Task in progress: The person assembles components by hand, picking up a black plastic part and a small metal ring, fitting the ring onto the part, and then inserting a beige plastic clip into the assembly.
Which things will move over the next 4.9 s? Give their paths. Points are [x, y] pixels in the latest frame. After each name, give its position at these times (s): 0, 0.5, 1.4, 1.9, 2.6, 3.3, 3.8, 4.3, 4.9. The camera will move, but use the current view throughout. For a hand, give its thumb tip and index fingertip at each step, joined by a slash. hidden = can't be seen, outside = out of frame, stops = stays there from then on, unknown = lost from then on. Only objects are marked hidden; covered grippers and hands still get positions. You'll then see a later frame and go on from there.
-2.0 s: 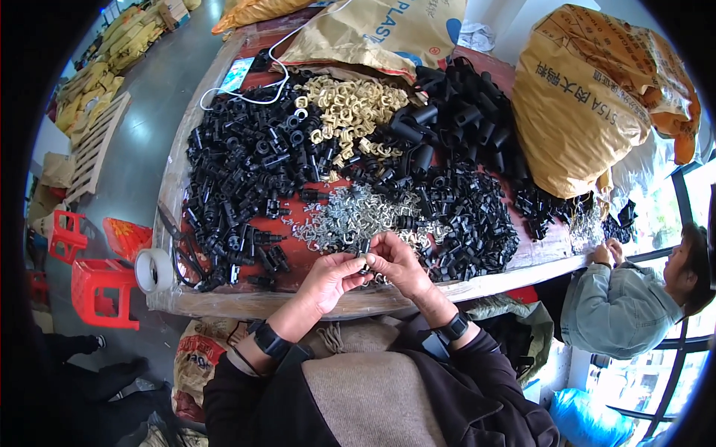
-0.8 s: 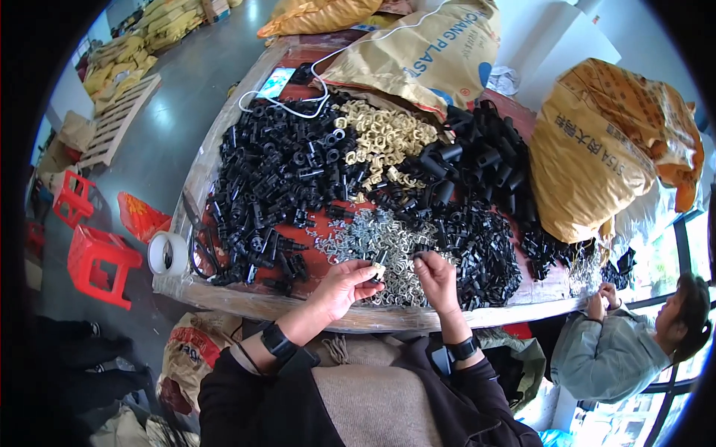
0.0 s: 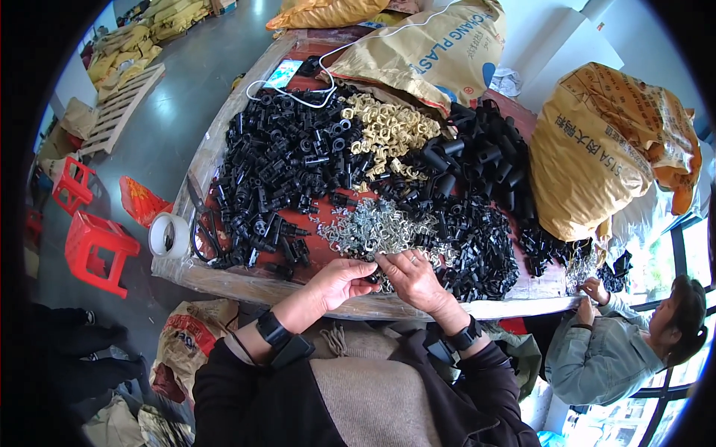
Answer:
black plastic core with beige clip: [376, 275] [371, 257] [369, 253] [359, 258] [368, 254] [376, 271] [369, 269] [382, 268] [384, 259]
black cylindrical plastic sleeve: hidden hidden [498, 201] [484, 230] [408, 258] [393, 275] [391, 273] [397, 283] [396, 271]
left hand: [368, 263]/[374, 269] [363, 258]/[369, 263] [360, 256]/[367, 252] [356, 253]/[362, 248] [365, 256]/[371, 249] [378, 272]/[380, 265] [372, 268]/[374, 261] [384, 277]/[384, 253] [390, 279]/[389, 246]
right hand: [392, 278]/[380, 254] [410, 254]/[410, 236] [497, 206]/[507, 195] [503, 220]/[483, 209] [414, 241]/[401, 241] [401, 259]/[389, 258] [410, 269]/[383, 246] [409, 305]/[381, 255] [409, 283]/[385, 249]

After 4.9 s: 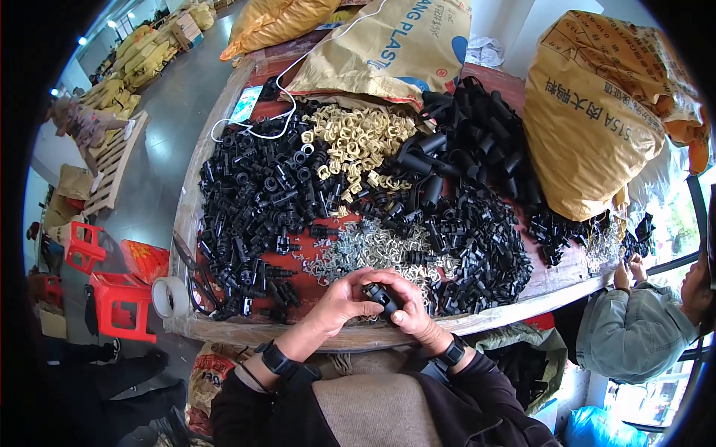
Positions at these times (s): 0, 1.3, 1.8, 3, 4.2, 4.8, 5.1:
black cylindrical plastic sleeve: [385, 301] [392, 316] [400, 325] [390, 308] [381, 291] [371, 300] [363, 306]
left hand: [381, 310]/[379, 270] [385, 320]/[382, 279] [391, 328]/[390, 285] [394, 315]/[388, 272] [384, 299]/[376, 267] [382, 308]/[382, 283] [376, 322]/[377, 294]
right hand: [394, 320]/[370, 279] [409, 327]/[382, 295] [414, 340]/[390, 304] [375, 330]/[394, 277] [360, 314]/[385, 262] [391, 323]/[396, 276] [389, 349]/[372, 321]

